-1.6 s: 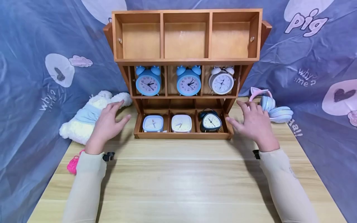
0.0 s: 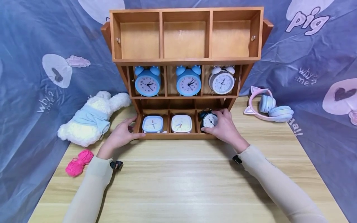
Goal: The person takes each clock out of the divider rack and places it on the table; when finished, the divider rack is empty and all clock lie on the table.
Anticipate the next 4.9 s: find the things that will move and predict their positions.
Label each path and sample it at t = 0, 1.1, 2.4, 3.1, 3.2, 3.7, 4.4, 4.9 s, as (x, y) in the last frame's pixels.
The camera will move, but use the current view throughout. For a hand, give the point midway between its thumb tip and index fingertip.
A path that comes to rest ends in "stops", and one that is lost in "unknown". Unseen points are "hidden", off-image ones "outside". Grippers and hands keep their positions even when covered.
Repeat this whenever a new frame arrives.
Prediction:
dark green alarm clock: (210, 121) (210, 122) (216, 120) (226, 119) (227, 120) (235, 121) (248, 122) (250, 124)
right hand: (212, 121) (212, 121) (217, 118) (227, 118) (228, 118) (237, 120) (251, 120) (255, 121)

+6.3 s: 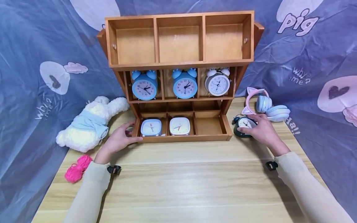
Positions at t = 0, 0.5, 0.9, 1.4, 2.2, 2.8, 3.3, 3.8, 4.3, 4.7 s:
right hand: (249, 122) (250, 122) (251, 121) (246, 118) (223, 124) (209, 126) (194, 127) (185, 125) (179, 124) (178, 124)

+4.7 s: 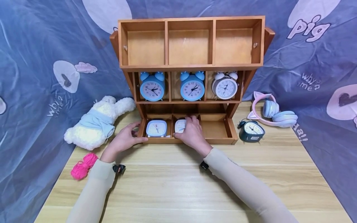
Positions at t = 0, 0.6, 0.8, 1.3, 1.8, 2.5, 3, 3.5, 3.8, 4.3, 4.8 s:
white square clock: (184, 128) (184, 127) (184, 127) (184, 128) (184, 126) (185, 123) (188, 123) (195, 125) (201, 126) (211, 127) (228, 128)
right hand: (183, 126) (183, 125) (183, 126) (183, 127) (183, 126) (184, 124) (188, 123) (196, 124) (202, 126) (213, 127) (230, 127)

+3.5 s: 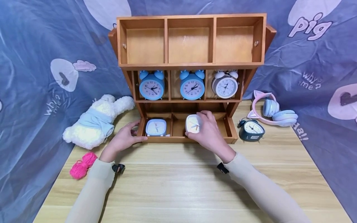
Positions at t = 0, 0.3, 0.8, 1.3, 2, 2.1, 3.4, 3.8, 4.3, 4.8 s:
white square clock: (195, 124) (200, 125) (211, 126) (228, 127) (252, 125) (257, 124) (278, 128) (276, 132) stops
right hand: (196, 124) (201, 125) (212, 126) (230, 126) (255, 123) (258, 122) (281, 127) (278, 131) stops

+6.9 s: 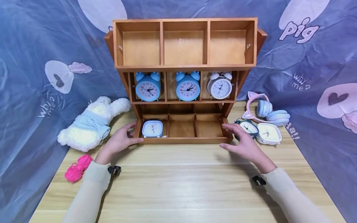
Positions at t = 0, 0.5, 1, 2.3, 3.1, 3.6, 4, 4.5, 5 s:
right hand: (226, 136) (201, 138) (178, 137) (151, 125) stops

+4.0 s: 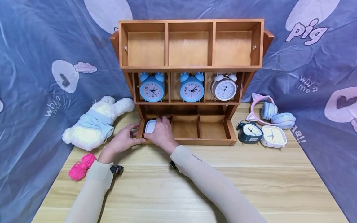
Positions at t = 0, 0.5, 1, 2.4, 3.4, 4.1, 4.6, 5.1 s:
light blue square clock: (155, 128) (154, 127) (154, 126) (153, 129) (151, 146) (151, 154) stops
right hand: (153, 128) (152, 128) (151, 127) (152, 130) (150, 147) (150, 156) stops

